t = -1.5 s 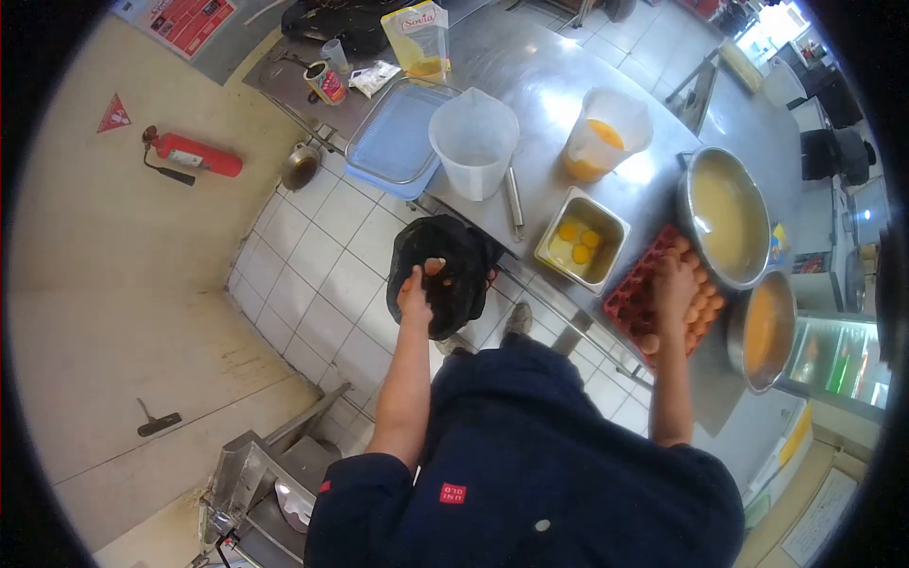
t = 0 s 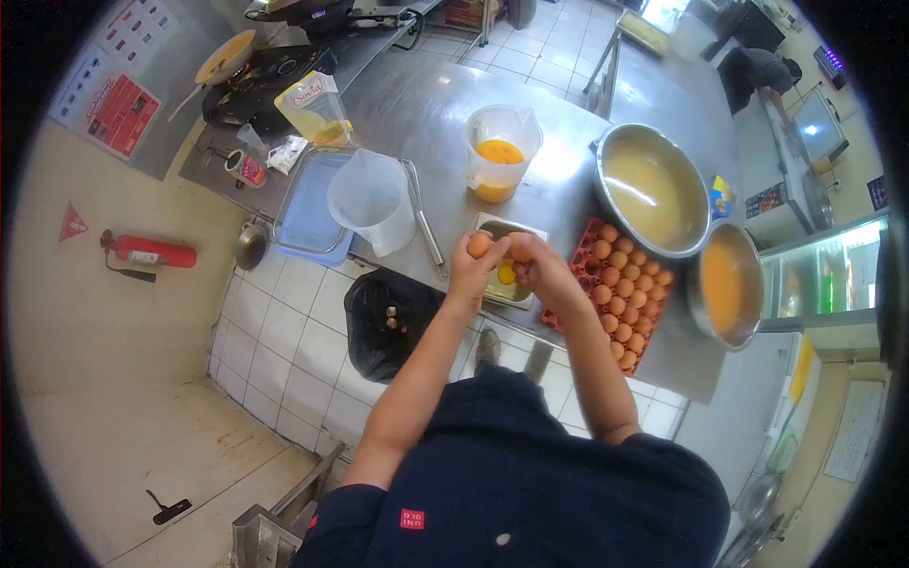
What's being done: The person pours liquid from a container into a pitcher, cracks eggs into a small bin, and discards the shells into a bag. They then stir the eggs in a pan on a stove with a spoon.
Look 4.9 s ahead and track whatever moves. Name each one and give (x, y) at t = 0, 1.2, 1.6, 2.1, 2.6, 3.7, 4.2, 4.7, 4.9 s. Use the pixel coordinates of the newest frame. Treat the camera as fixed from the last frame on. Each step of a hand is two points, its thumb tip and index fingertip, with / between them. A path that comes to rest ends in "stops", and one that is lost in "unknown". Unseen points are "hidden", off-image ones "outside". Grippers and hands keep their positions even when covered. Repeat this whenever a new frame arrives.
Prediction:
brown egg: (479, 244) (483, 252) (469, 246) (397, 288) (363, 357) (495, 255) (493, 252) (499, 248) (501, 248)
brown egg: (514, 251) (508, 255) (504, 242) (423, 270) hidden hidden hidden hidden hidden
brown egg: (601, 248) (601, 248) (601, 248) hidden hidden (537, 252) (515, 250) (533, 249) (531, 249)
left hand: (500, 239)/(493, 237) (502, 265)/(492, 246) (499, 252)/(487, 241) (411, 279)/(410, 279) (368, 328)/(372, 332) (490, 245)/(499, 248) (482, 242)/(493, 243) (505, 240)/(503, 237) (509, 258)/(503, 239)
right hand: (526, 236)/(516, 236) (519, 265)/(507, 246) (509, 251)/(509, 233) (579, 241)/(586, 223) (598, 254)/(606, 234) (539, 244)/(533, 237) (526, 239)/(519, 238) (513, 258)/(507, 241) (515, 258)/(509, 241)

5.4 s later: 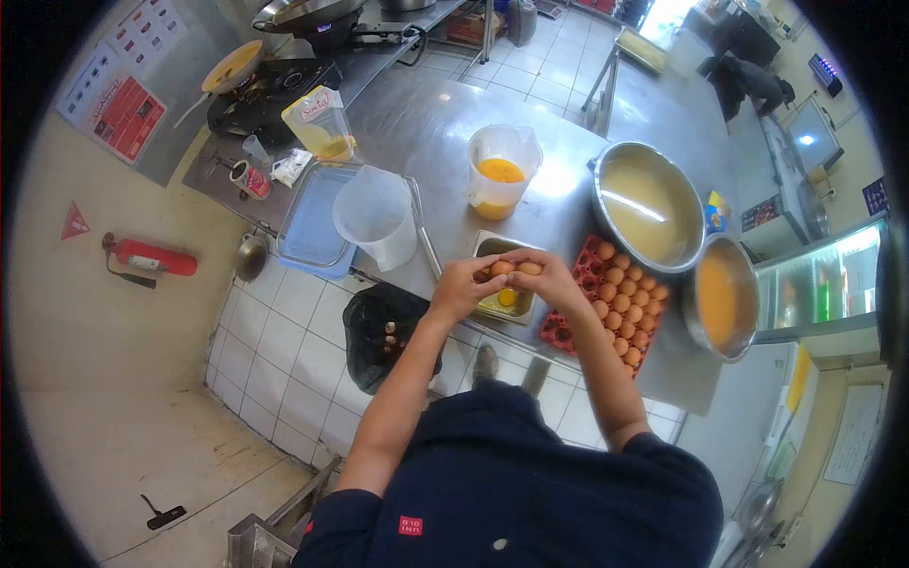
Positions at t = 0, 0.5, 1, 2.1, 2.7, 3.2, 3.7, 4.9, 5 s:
brown egg: (528, 268) (535, 268) (534, 269) hidden (546, 279) (532, 264) (519, 267) (512, 268) (511, 268)
brown egg: (605, 251) (605, 251) (605, 251) (594, 249) (479, 268) (508, 268) (489, 266) stops
left hand: (507, 280)/(502, 260) (503, 283)/(503, 260) (512, 283)/(513, 248) (417, 325)/(409, 308) (465, 259)/(481, 252) (492, 257)/(508, 255) (500, 259)/(497, 256) (517, 276)/(502, 260) (516, 275)/(501, 258)
right hand: (510, 278)/(505, 264) (520, 281)/(511, 264) (518, 271)/(520, 256) (599, 249)/(602, 239) (557, 256)/(538, 262) (539, 254)/(536, 249) (532, 253)/(520, 256) (517, 273)/(506, 258) (517, 273)/(506, 258)

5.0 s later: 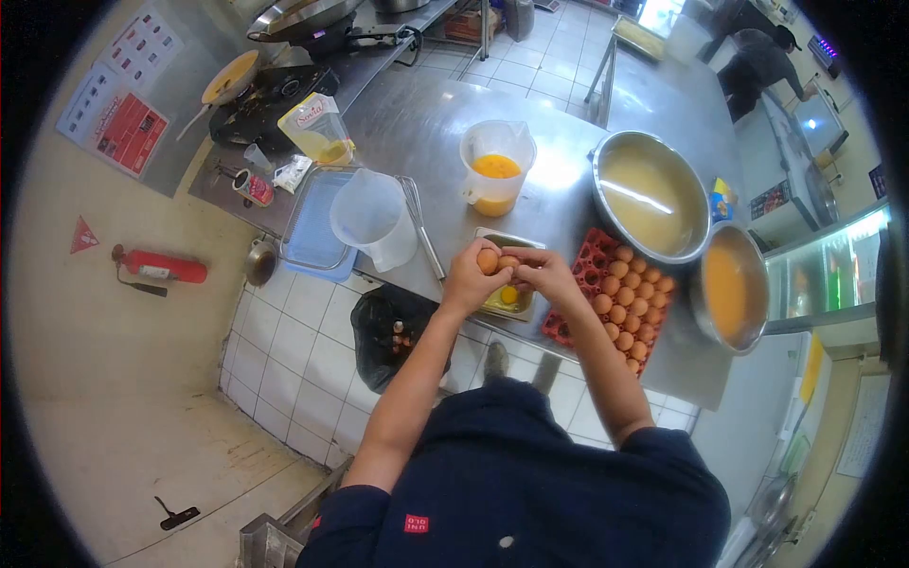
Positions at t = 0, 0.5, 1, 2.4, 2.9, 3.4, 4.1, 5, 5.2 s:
brown egg: (487, 261) (481, 257) (466, 257) (488, 278) (500, 271) (502, 263) (503, 267) (387, 315) (377, 333)
brown egg: (602, 302) (602, 302) (602, 302) (560, 269) (537, 261) (538, 265) (539, 268) hidden hidden
left hand: (513, 271)/(498, 255) (502, 267)/(492, 251) (496, 261)/(487, 253) (476, 270)/(492, 266) (492, 260)/(505, 257) (511, 261)/(507, 252) (499, 277)/(498, 252) (408, 321)/(393, 296) (392, 345)/(375, 313)
right hand: (514, 269)/(503, 254) (517, 266)/(507, 250) (510, 260)/(513, 246) (572, 255)/(560, 255) (541, 253)/(537, 248) (517, 273)/(514, 256) (526, 272)/(520, 257) (611, 285)/(617, 266) (611, 291)/(615, 270)

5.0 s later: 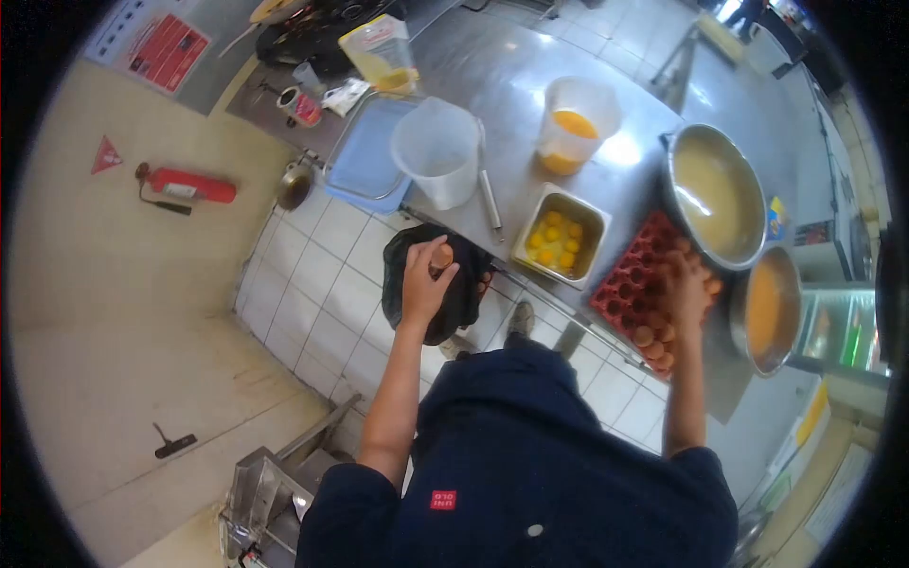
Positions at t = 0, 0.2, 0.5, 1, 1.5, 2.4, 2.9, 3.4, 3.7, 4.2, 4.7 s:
brown egg: (442, 257) (423, 275) hidden hidden hidden hidden hidden hidden hidden hidden hidden
brown egg: hidden hidden hidden (585, 266) (643, 229) (599, 228) stops
left hand: (458, 267)/(447, 237) (432, 289)/(421, 253) (451, 271)/(436, 244) (563, 235)/(561, 213) (548, 207)/(567, 210) (564, 203)/(563, 208) (573, 225)/(565, 210) (575, 235)/(566, 214) (574, 234)/(565, 213) (572, 234)/(564, 214) (565, 232)/(564, 215)
right hand: (667, 273)/(676, 255) (665, 279)/(673, 259) (660, 274)/(673, 259) (592, 233)/(578, 240) (641, 220)/(633, 214) (577, 233)/(572, 213) (580, 228)/(578, 207) (577, 235)/(572, 218) stops

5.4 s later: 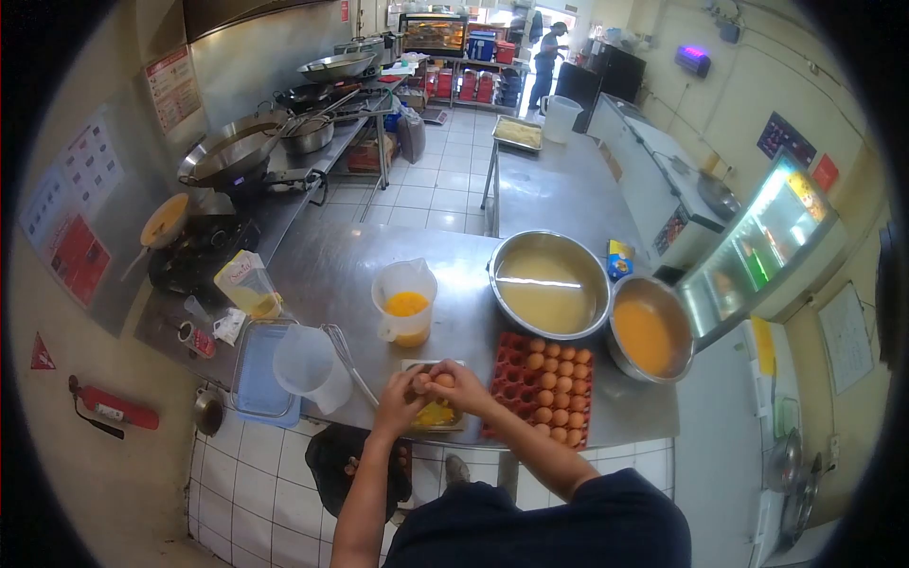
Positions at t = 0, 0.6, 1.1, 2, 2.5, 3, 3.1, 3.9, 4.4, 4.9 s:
brown egg: (443, 381) hidden hidden hidden (482, 382) (454, 375) stops
brown egg: (422, 382) (329, 465) hidden hidden hidden hidden hidden hidden hidden hidden
brown egg: hidden hidden hidden (447, 390) (417, 397) (425, 391) (422, 390) (435, 377) stops
left hand: (427, 395)/(421, 368) (343, 464)/(323, 452) (346, 476)/(317, 468) (444, 397)/(443, 387) (402, 388)/(418, 377) (414, 385)/(426, 378) (411, 384)/(422, 380) (442, 387)/(438, 371) (437, 392)/(435, 373) (433, 395)/(428, 375)
right hand: (427, 384)/(428, 373) (524, 370)/(521, 376) (538, 373)/(546, 359) (464, 392)/(471, 387) (496, 363)/(479, 370) (450, 370)/(446, 367) (454, 365)/(449, 365) (444, 381)/(434, 367) stops

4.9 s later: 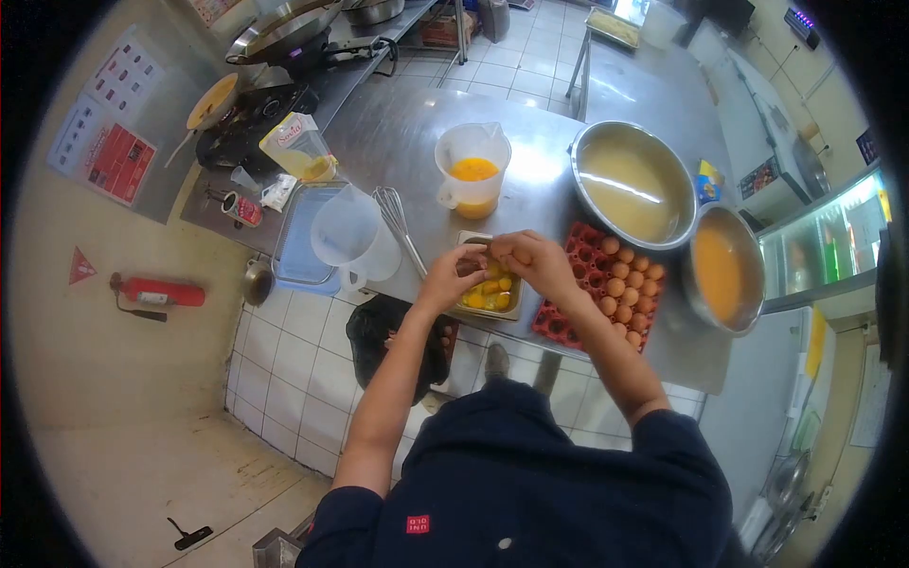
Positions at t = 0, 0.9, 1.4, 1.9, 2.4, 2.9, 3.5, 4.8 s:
brown egg: (521, 256) hidden hidden hidden (501, 295) (552, 247) (511, 250) (508, 258)
brown egg: (496, 251) (365, 340) hidden hidden hidden hidden hidden hidden
brown egg: (611, 246) hidden hidden hidden (481, 264) (472, 265) (480, 261) (487, 263)
left hand: (489, 275)/(487, 251) (374, 341)/(355, 332) (390, 367)/(364, 361) (395, 319)/(390, 307) (488, 272)/(480, 250) (456, 256)/(473, 246) (462, 253)/(479, 244) (488, 272)/(484, 255)
right hand: (508, 260)/(501, 243) (606, 254)/(607, 239) (605, 245)/(608, 238) (607, 248)/(609, 244) (497, 266)/(493, 274) (555, 235)/(547, 236) (507, 238)/(510, 239) (490, 271)/(482, 257)

